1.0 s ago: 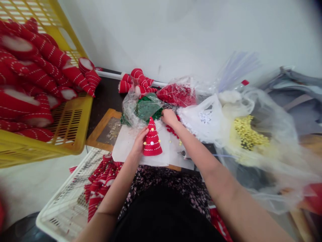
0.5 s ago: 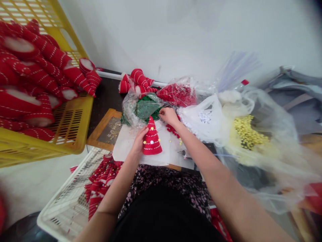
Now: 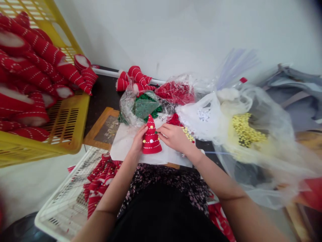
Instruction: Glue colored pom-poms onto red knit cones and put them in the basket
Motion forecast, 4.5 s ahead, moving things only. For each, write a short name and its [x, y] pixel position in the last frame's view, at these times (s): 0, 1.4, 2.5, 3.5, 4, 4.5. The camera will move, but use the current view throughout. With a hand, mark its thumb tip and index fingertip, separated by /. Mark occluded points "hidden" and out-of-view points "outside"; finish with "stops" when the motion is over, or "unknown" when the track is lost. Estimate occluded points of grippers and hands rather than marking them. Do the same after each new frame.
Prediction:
red knit cone with pom-poms: [151, 138] [154, 142] [143, 149] [149, 149] [157, 151] [151, 146]
green pom-pom: [156, 132] [160, 137] hidden [155, 144] hidden hidden
left hand: [149, 127]/[149, 125] [154, 130]/[153, 127] [142, 136]/[143, 133] [149, 136]/[149, 134] [145, 138]/[147, 136] [145, 141]/[147, 135]
right hand: [158, 133]/[156, 134] [164, 122]/[164, 122] [146, 149]/[145, 152] [162, 140]/[162, 145] [159, 142]/[156, 144] [157, 142]/[154, 145]

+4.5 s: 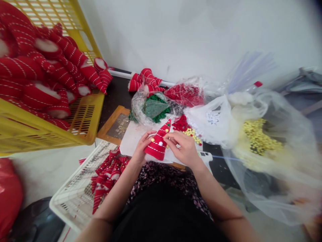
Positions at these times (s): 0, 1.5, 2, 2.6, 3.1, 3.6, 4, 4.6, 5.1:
red knit cone with white stitching: hidden hidden hidden [125, 112] [139, 134] [164, 139] [168, 138] stops
white hot glue gun: [205, 157] [205, 157] [211, 154] [236, 156] [237, 160] [248, 166] [233, 163] [223, 160] [213, 161]
left hand: [154, 138]/[155, 133] [106, 133]/[105, 131] unknown

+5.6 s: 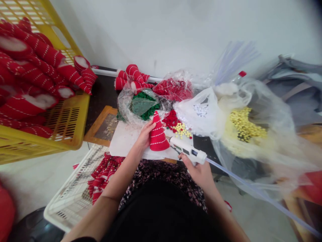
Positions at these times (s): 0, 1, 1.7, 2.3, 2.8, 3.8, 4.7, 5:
white hot glue gun: [189, 151] [192, 149] [189, 149] [184, 157] [183, 157] [185, 152] [189, 148] [192, 148]
left hand: [158, 123]/[160, 119] [158, 125]/[162, 119] [157, 126]/[162, 120] [165, 126]/[163, 121] [165, 125]/[163, 120] [162, 125]/[162, 121] [160, 126]/[164, 122] [159, 126]/[163, 122]
right hand: [181, 156]/[179, 157] [184, 152]/[181, 156] [183, 153]/[182, 160] [176, 160]/[177, 162] [178, 160]/[180, 164] [177, 156]/[179, 157] [182, 152]/[182, 160] [184, 151]/[183, 150]

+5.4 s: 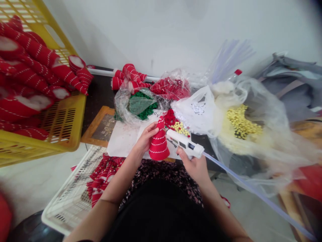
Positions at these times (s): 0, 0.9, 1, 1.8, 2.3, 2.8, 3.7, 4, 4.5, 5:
red knit cone with white stitching: [159, 142] [160, 142] [159, 143] [160, 143] [154, 137] [153, 137] [154, 138] [155, 139] [151, 138] [149, 138]
white hot glue gun: [186, 145] [186, 140] [184, 140] [187, 141] [191, 151] [181, 146] stops
green pom-pom: hidden hidden hidden hidden hidden hidden [162, 123] [156, 119] [148, 119] [143, 118]
left hand: [159, 129]/[161, 123] [162, 130]/[162, 125] [162, 131]/[162, 126] [162, 130]/[163, 126] [153, 125]/[152, 121] [153, 125]/[152, 121] [155, 126]/[154, 122] [157, 127]/[156, 123] [151, 126]/[149, 122] [146, 125]/[145, 122]
right hand: [177, 148]/[176, 150] [177, 145]/[176, 143] [176, 145]/[176, 144] [178, 146]/[179, 143] [186, 150]/[188, 159] [180, 134]/[179, 134] [164, 123]/[163, 122] [158, 121]/[154, 122] [160, 110]/[157, 110] [155, 115]/[152, 112]

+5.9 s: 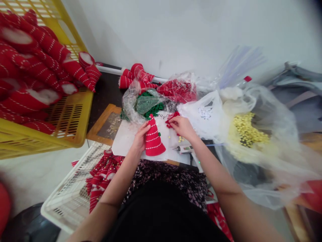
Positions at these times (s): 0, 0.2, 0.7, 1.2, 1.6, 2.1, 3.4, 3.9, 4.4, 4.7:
yellow pom-pom: hidden hidden hidden hidden hidden hidden hidden hidden [167, 135] [161, 137]
right hand: [170, 125]/[166, 125] [169, 127]/[167, 129] [165, 130]/[164, 131] [163, 137]/[162, 136] [166, 134]/[167, 133] [166, 133]/[169, 129] [166, 135]/[169, 132] [171, 138]/[168, 139] [167, 135]/[168, 133] [160, 138]/[161, 139]

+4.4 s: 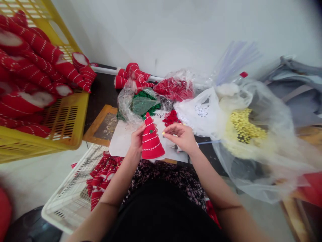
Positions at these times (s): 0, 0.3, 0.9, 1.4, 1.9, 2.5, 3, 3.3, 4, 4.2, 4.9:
red knit cone with white stitching: [151, 141] [152, 141] [142, 139] [135, 139] [156, 139] [158, 141] [156, 139] stops
green pom-pom: [151, 132] [153, 133] [141, 129] [135, 130] [160, 132] [164, 134] [160, 131] [160, 131] hidden hidden [161, 129]
yellow pom-pom: [164, 134] [157, 136] [148, 133] [143, 132] hidden hidden hidden hidden hidden hidden hidden
yellow pom-pom: hidden hidden hidden hidden [172, 122] [161, 127] [156, 125] [156, 125] hidden hidden [158, 123]
yellow pom-pom: hidden hidden hidden hidden hidden hidden hidden hidden [161, 136] [159, 137] [151, 139]
left hand: [147, 125]/[151, 122] [149, 126]/[153, 121] [136, 122]/[141, 119] [127, 123]/[132, 117] [156, 126]/[154, 122] [160, 128]/[158, 124] [155, 126]/[153, 122] [156, 126]/[153, 122] [161, 125]/[157, 123] [163, 126]/[159, 123] [157, 125]/[154, 122]
right hand: [163, 134]/[164, 132] [156, 137]/[157, 138] [166, 137]/[163, 139] [180, 125]/[178, 125] [172, 125]/[172, 124] [161, 128]/[160, 129] [177, 122]/[179, 125] [177, 128]/[173, 127] [163, 137]/[162, 126] [160, 139]/[152, 130] [168, 133]/[170, 132]

